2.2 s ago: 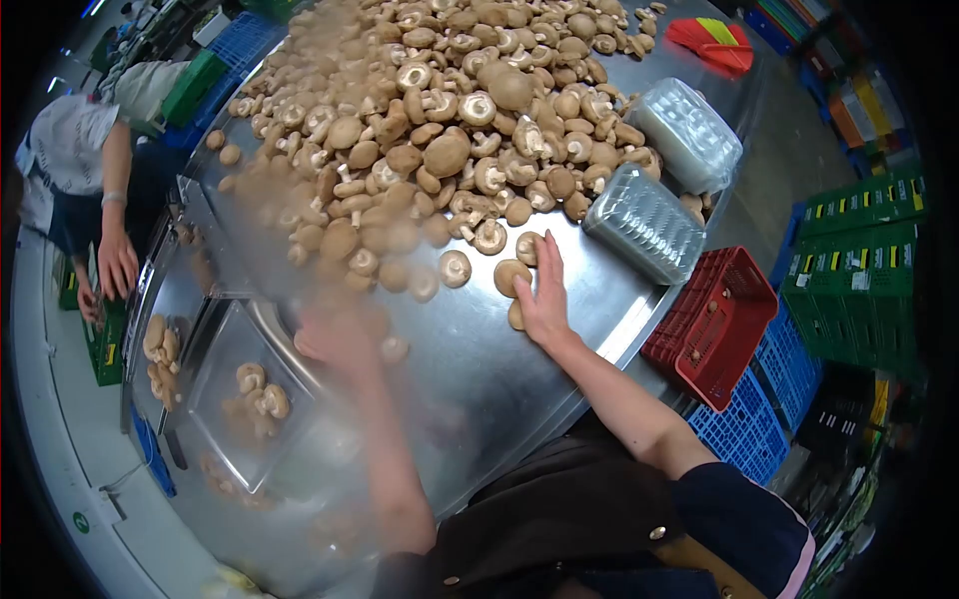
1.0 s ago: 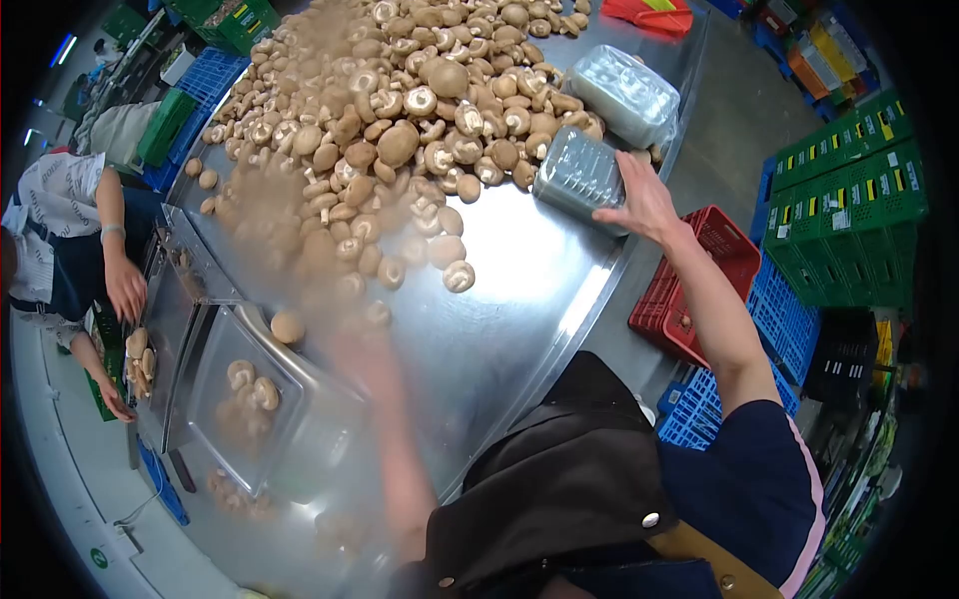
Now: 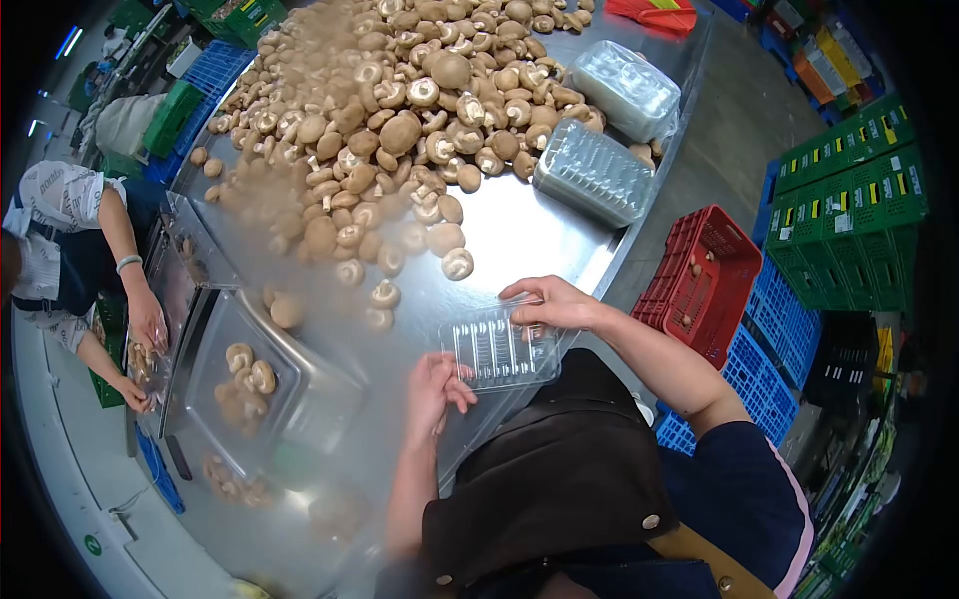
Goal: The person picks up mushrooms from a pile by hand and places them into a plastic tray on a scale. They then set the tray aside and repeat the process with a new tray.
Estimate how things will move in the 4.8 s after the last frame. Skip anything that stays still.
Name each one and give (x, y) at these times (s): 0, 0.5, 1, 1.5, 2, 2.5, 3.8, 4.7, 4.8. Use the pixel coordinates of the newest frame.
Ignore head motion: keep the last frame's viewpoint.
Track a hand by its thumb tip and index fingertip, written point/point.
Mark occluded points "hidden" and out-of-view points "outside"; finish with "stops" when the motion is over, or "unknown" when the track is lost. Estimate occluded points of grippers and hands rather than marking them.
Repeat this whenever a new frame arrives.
clear plastic tray: (502, 346) (419, 227) (409, 225) (461, 294) (472, 314) (472, 314) (470, 325) (360, 421) (355, 426)
brown shiitake mushroom: hidden hidden hidden (499, 258) (537, 246) (419, 231) stops
left hand: (445, 361)/(452, 354) (394, 260)/(394, 252) (390, 260)/(388, 245) (440, 340)/(429, 321) (430, 349)/(394, 326) (481, 330)/(443, 292) (440, 367)/(424, 349) (354, 460)/(332, 445) (350, 464)/(328, 449)
right hand: (515, 313)/(504, 299) (467, 224)/(458, 215) (456, 206)/(451, 196) (510, 281)/(502, 270) (540, 273)/(533, 244) (485, 333)/(469, 302) (532, 311)/(520, 289) (417, 396)/(400, 372) (411, 401)/(394, 376)

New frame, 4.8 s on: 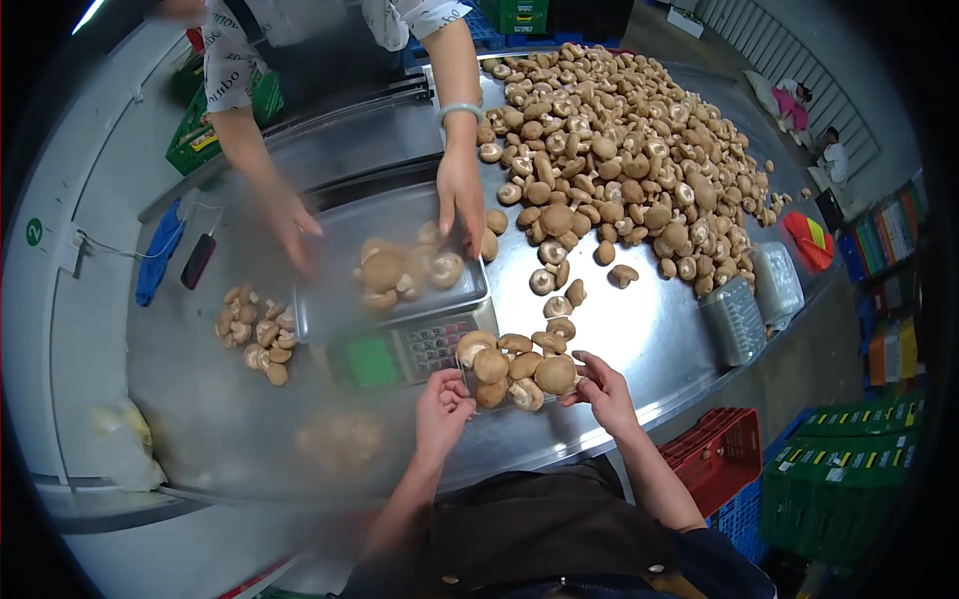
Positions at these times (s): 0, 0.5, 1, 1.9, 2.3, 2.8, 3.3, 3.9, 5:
clear plastic tray: (517, 370) (450, 321) (401, 265) stops
round brown mushroom: hidden hidden (369, 261) (354, 262) (510, 361) (609, 276) hidden hidden hidden
bunch of brown mushrooms: hidden hidden hidden hidden hidden hidden (596, 140) (574, 149) (641, 250)
left hand: (473, 400)/(461, 374) (404, 354)/(392, 328) (351, 305)/(342, 283) (360, 278)/(344, 253) (517, 377)/(507, 344) (557, 285)/(526, 262) (526, 158)/(498, 144) (547, 153)/(526, 140) (657, 296)/(642, 264)
right hand: (581, 380)/(573, 354) (518, 327)/(512, 299) (461, 284)/(459, 255) (505, 379)/(493, 366) (510, 353)/(506, 336) (616, 282)/(614, 261) (598, 104)/(596, 94) (550, 113)/(544, 109) (615, 210)/(600, 194)

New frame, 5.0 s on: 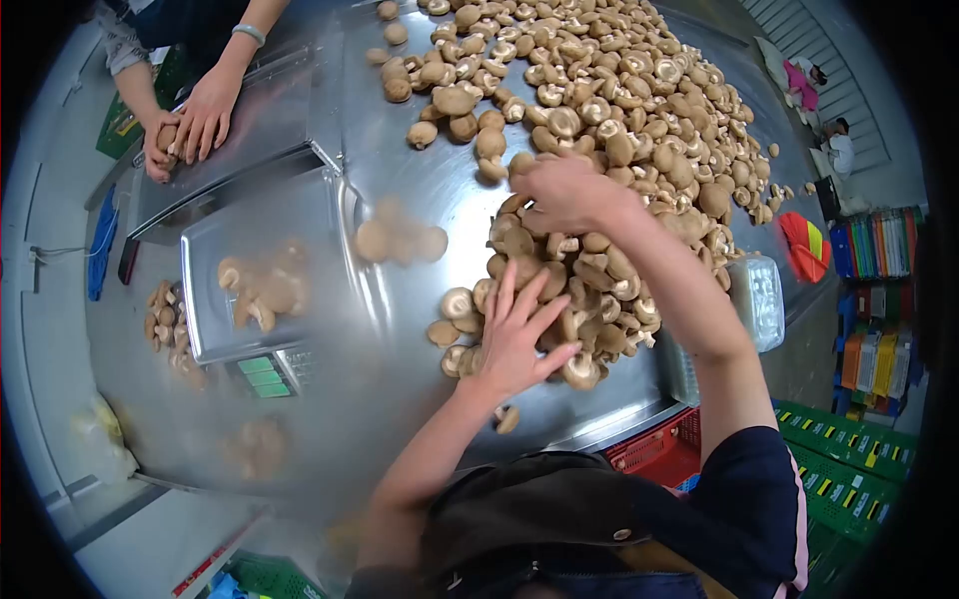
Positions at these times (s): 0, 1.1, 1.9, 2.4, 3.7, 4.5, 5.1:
clear plastic tray: hidden (718, 375) (704, 359) (710, 364) (564, 480) (537, 483) (515, 465)
bunch of brown mushrooms: (554, 292) (571, 328) stops
left hand: (573, 349)/(561, 300) (476, 330)/(442, 282) (524, 445)/(537, 418) (530, 433)/(543, 402) (529, 453)/(528, 439) (519, 445)/(522, 441) (460, 451)/(466, 440)
right hand: (534, 218)/(519, 188) (637, 359)/(655, 327) (685, 387)/(729, 355) (685, 388)/(730, 363) (585, 473)/(576, 450) (583, 480)/(577, 456) (545, 487)/(544, 469)

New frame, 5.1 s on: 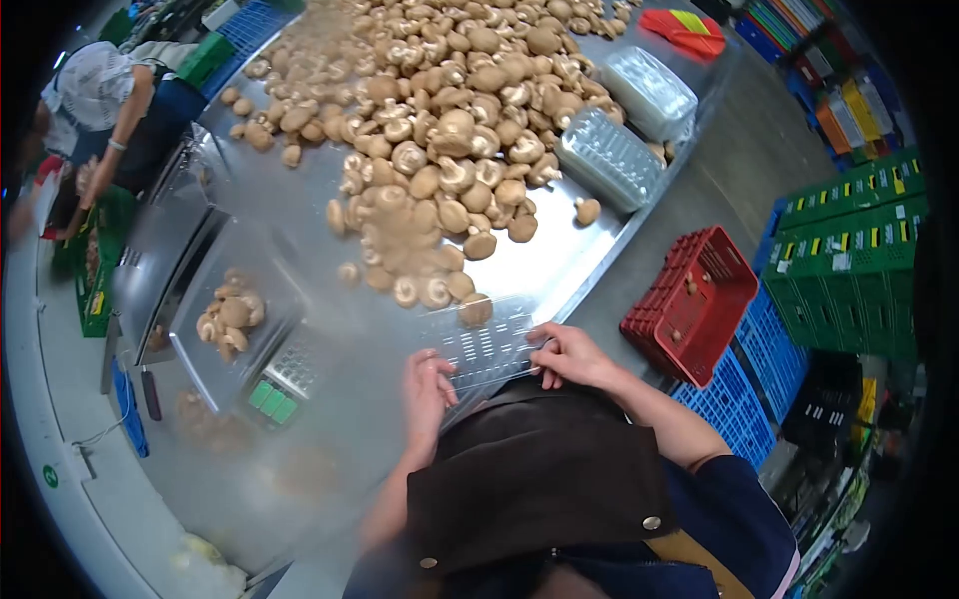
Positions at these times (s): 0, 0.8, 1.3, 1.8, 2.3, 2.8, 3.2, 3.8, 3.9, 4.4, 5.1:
clear plastic tray: (482, 344) (438, 241) (443, 239) (461, 274) (464, 281) (459, 286) (458, 288) (468, 292) (457, 289) (275, 320) (227, 333)
left hand: (429, 360)/(434, 350) (406, 269)/(407, 263) (412, 285)/(408, 271) (421, 326)/(398, 302) (462, 297)/(444, 260) (467, 325)/(456, 289) (420, 331)/(399, 307) (425, 333)/(410, 306) (420, 335)/(401, 306) (270, 368)/(251, 348) (222, 384)/(213, 377)
right hand: (534, 356)/(529, 342) (495, 246)/(488, 240) (498, 256)/(490, 245) (512, 295)/(522, 256) (505, 313)/(506, 266) (494, 320)/(489, 282) (525, 296)/(522, 267) (533, 293)/(527, 272) (528, 290)/(519, 266) (333, 294)/(321, 276) (309, 324)/(293, 296)

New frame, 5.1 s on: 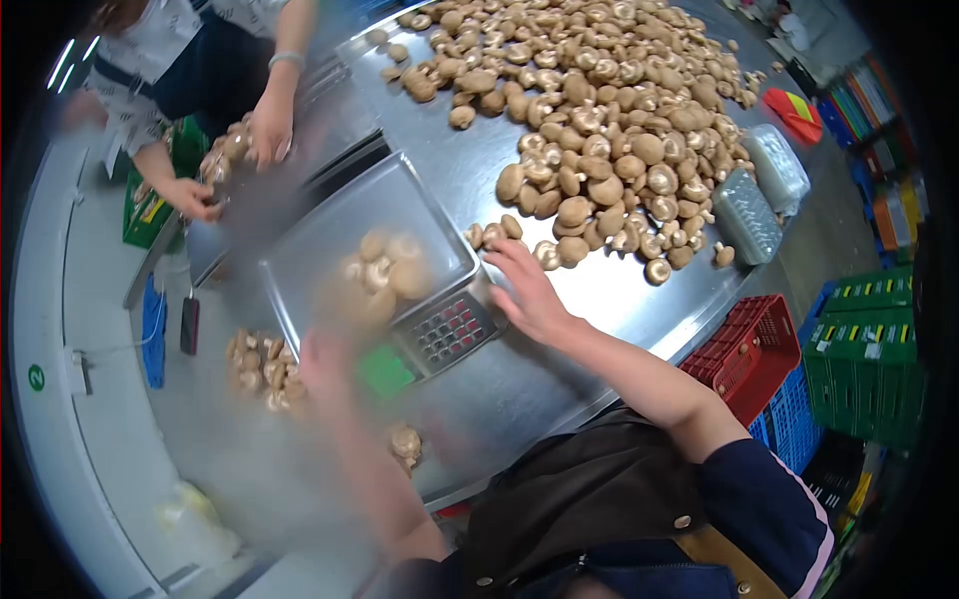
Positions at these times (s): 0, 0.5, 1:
round brown mushroom: hidden (531, 344) (519, 364)
left hand: (333, 336)/(317, 325) (512, 375)/(494, 349) (530, 375)/(509, 344)
right hand: (496, 292)/(489, 258) (531, 362)/(521, 316) (524, 384)/(510, 341)

